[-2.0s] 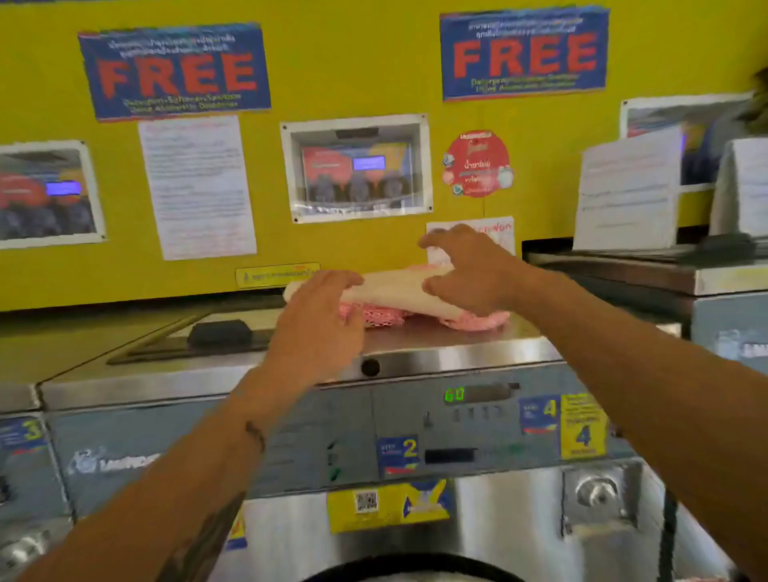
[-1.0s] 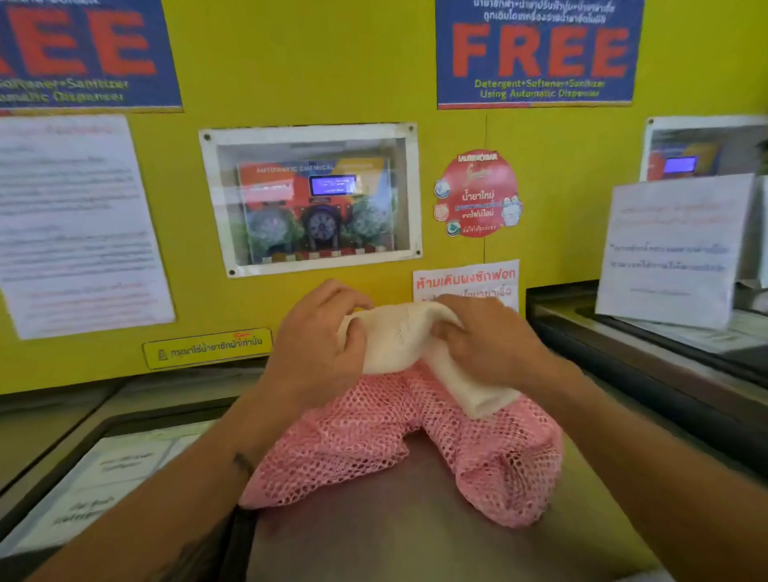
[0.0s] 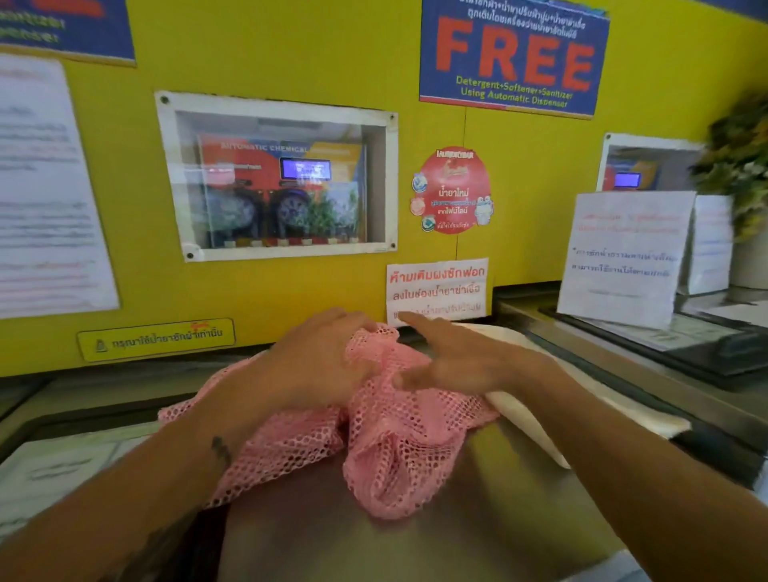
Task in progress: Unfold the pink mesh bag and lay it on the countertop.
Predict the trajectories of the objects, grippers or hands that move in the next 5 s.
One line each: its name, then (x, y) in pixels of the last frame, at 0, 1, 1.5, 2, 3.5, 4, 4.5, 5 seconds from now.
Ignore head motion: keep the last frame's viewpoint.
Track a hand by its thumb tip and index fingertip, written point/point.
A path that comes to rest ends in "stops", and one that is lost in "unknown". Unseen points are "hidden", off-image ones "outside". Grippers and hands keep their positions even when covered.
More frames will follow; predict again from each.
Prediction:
pink mesh laundry bag: (270, 438) (342, 403) (274, 395) (261, 373) (243, 422) (259, 407) (252, 412) (249, 428)
pink mesh laundry bag: (408, 420) (514, 369) (510, 361) stops
left hand: (380, 360)/(380, 323) (364, 399)/(355, 340) (289, 359)/(281, 332) (265, 378)/(275, 339) (231, 379)/(232, 351) (260, 387)/(248, 396) (235, 438)/(268, 406) (250, 373)/(243, 397)
right hand: (390, 380)/(397, 309) (521, 368)/(507, 330) (327, 374)/(322, 344) (350, 334)/(319, 324) (318, 374)/(307, 346) (390, 364)/(381, 344) (333, 396)/(346, 374) (342, 413)/(355, 400)

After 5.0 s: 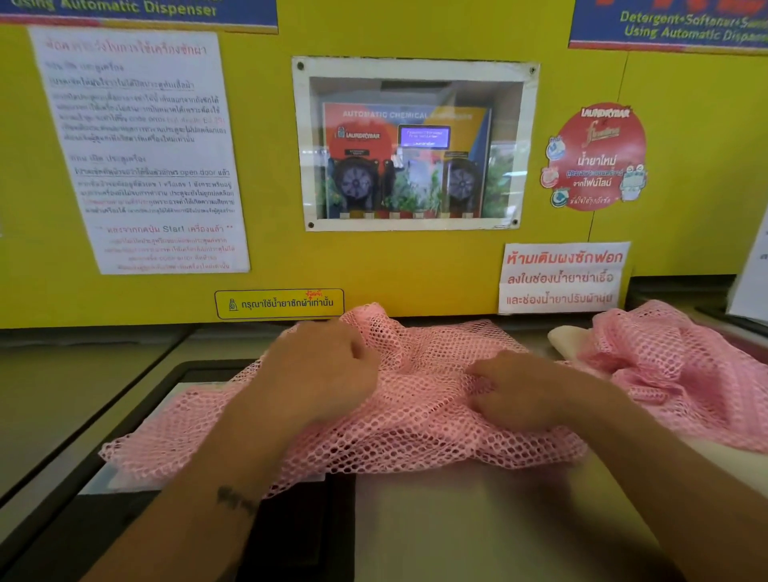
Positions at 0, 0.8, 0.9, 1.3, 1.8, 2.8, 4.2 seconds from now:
pink mesh laundry bag: (390, 402) (403, 421) (403, 420) (389, 419) (381, 405) (386, 357) (414, 442)
left hand: (376, 344)/(365, 367) (375, 388)/(389, 379) (363, 366)/(373, 362) (380, 396)/(357, 370) (344, 376)/(351, 361) (358, 311)/(351, 308) (424, 362)/(427, 386)
right hand: (462, 398)/(469, 386) (451, 392)/(447, 384) (462, 368)/(453, 370) (464, 398)/(453, 364) (447, 411)/(432, 366) (498, 319)/(474, 315) (486, 372)/(476, 365)

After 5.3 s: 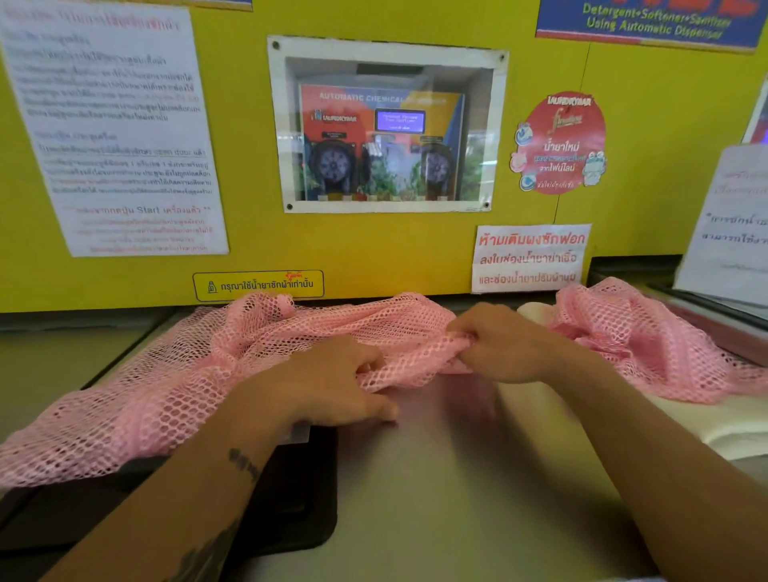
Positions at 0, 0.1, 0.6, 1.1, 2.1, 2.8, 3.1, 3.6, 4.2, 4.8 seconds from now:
pink mesh laundry bag: (270, 354) (268, 353) (284, 345) (334, 383) (359, 388) (334, 372) (318, 386) (344, 374) (291, 394) (317, 405)
left hand: (397, 402)/(380, 380) (384, 381)/(375, 373) (370, 381)/(354, 388) (415, 409)/(402, 366) (334, 324)/(340, 331) (207, 365)/(218, 377) (192, 311)/(177, 318) (194, 413)/(186, 376) outside/(50, 327) (232, 413)/(227, 379)
right hand: (464, 350)/(466, 362) (485, 329)/(473, 348) (535, 269)/(506, 262) (476, 354)/(459, 347) (449, 385)/(431, 335) (375, 356)/(349, 373) (313, 402)/(279, 347) (268, 311)/(301, 335) (267, 366)/(285, 375) (354, 382)/(364, 342)

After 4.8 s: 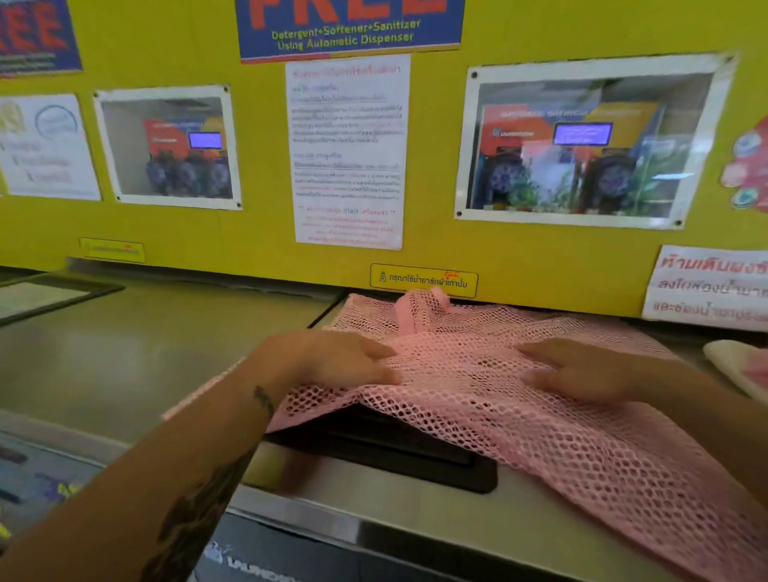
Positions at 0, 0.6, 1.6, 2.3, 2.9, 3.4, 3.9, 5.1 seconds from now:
pink mesh laundry bag: (468, 390) (504, 384) (466, 425) (475, 428) stops
pink mesh laundry bag: (760, 366) (760, 366) (760, 366) (760, 366) (760, 366) outside outside outside
left hand: (412, 373)/(400, 350) (409, 382)/(400, 353) (355, 318)/(357, 305) (440, 352)/(423, 322) (519, 384)/(490, 341) outside outside (572, 288)/(591, 292)
right hand: (516, 374)/(516, 344) (456, 436)/(453, 438) (502, 381)/(500, 350) (549, 412)/(535, 369) (645, 380)/(605, 330) outside outside (706, 319)/(651, 284)

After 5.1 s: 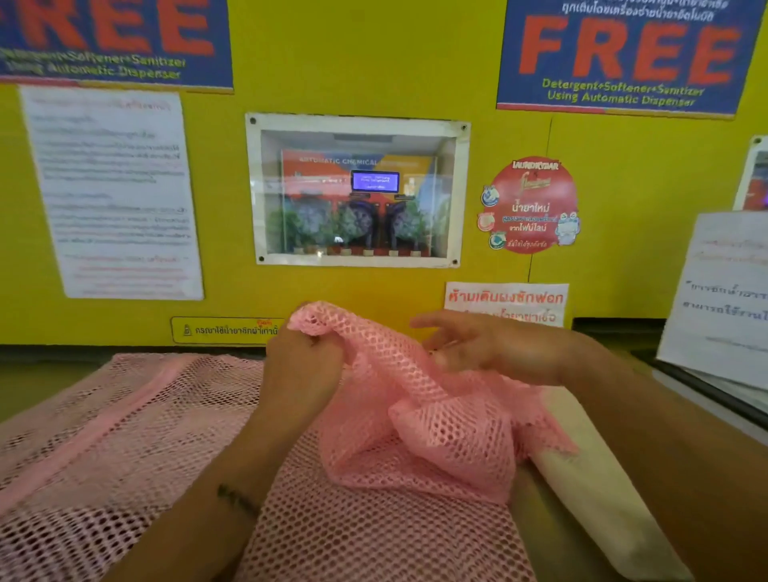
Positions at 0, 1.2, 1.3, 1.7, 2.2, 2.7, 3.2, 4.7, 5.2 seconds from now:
pink mesh laundry bag: (426, 414) (433, 418) (430, 414) (410, 428) (351, 388) (201, 417) (159, 427) outside (114, 570)
left hand: (332, 340)/(347, 343) (401, 381)/(410, 357) (401, 426)/(404, 381) (360, 368)/(368, 376) (186, 256)/(196, 254) (52, 403)/(45, 381) outside outside (19, 493)/(48, 440)
right hand: (426, 366)/(401, 329) (434, 324)/(444, 310) (444, 327)/(458, 310) (478, 426)/(451, 392) (423, 241)/(419, 233) (254, 278)/(258, 266) (117, 285)/(112, 266) (5, 542)/outside (251, 424)/(233, 406)

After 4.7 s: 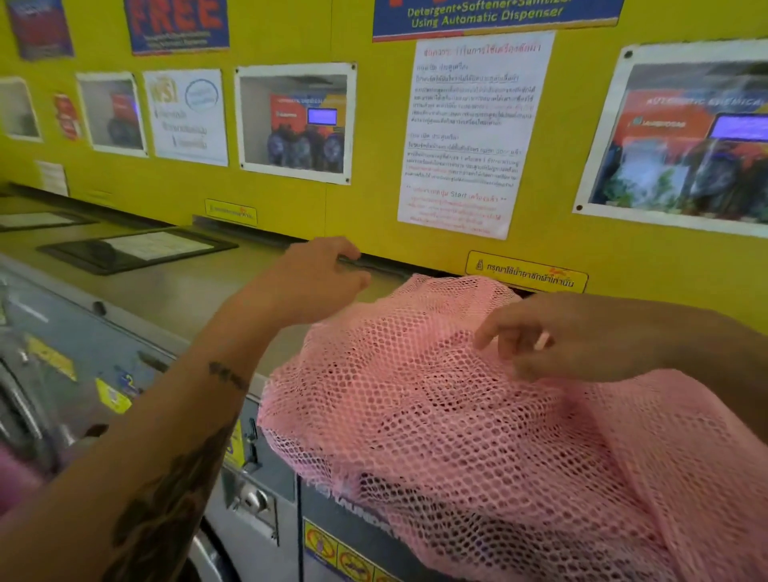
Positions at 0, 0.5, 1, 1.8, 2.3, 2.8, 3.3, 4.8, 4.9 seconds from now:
pink mesh laundry bag: (468, 420) (542, 431) (663, 431) (713, 404) (689, 394) (633, 449) (699, 469) (646, 455) (683, 464)
left hand: (381, 278)/(373, 256) (444, 351)/(437, 321) outside/(764, 445) outside outside outside outside/(758, 438) (642, 353)/(614, 322) (699, 350)/(681, 332)
right hand: (499, 380)/(468, 357) (640, 359)/(610, 338) outside outside outside outside outside outside outside

